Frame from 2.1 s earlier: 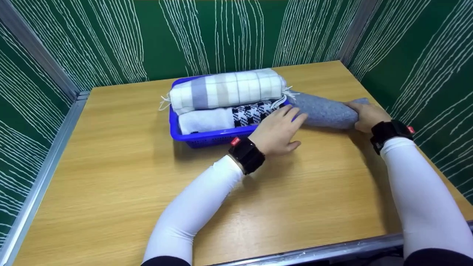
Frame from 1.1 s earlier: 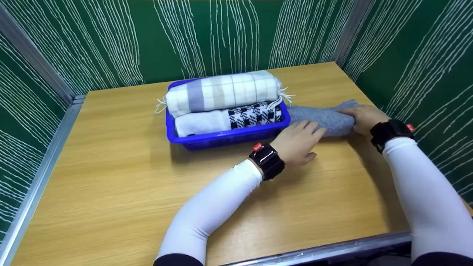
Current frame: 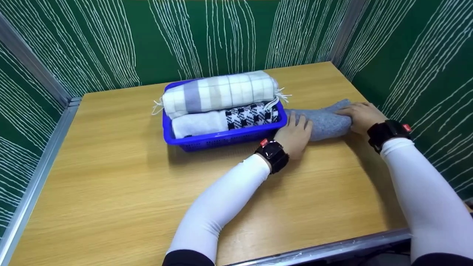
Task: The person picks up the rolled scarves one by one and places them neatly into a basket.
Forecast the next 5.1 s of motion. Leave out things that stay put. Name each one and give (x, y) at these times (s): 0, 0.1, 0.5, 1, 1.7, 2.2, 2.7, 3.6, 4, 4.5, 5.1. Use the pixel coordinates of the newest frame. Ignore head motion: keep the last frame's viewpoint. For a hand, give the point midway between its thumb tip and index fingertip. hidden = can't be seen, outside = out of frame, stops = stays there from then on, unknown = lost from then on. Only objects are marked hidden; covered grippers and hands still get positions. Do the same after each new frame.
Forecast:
grey rolled scarf: (318, 123) (318, 123) (317, 124) (317, 126) (317, 127) (319, 128) (320, 128) (326, 121) (328, 118) (329, 112) (326, 105)
left hand: (315, 131) (314, 130) (313, 128) (314, 131) (314, 135) (314, 135) (319, 136) (322, 128) (323, 126) (323, 123) (319, 118)
right hand: (352, 117) (352, 117) (352, 118) (352, 118) (352, 119) (352, 119) (354, 116) (351, 103) (352, 99) (352, 93) (349, 84)

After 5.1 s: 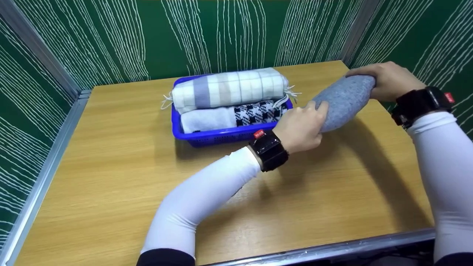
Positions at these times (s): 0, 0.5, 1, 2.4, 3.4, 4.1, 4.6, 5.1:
grey rolled scarf: (337, 104) (330, 101) (322, 99) (290, 97) (266, 98) (251, 99) (244, 100) (236, 101)
left hand: (330, 117) (322, 116) (313, 111) (275, 101) (247, 104) (230, 105) (222, 103) (212, 102)
right hand: (361, 83) (358, 81) (353, 80) (327, 85) (306, 90) (294, 92) (289, 92) (282, 93)

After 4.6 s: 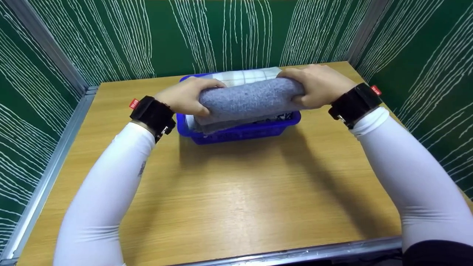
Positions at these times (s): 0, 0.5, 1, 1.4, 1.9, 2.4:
grey rolled scarf: (249, 98) (241, 99) (235, 98) (235, 98) (235, 102) (236, 104)
left hand: (227, 101) (217, 100) (210, 98) (210, 97) (216, 102) (222, 100)
right hand: (294, 92) (287, 92) (281, 91) (277, 93) (274, 96) (270, 91)

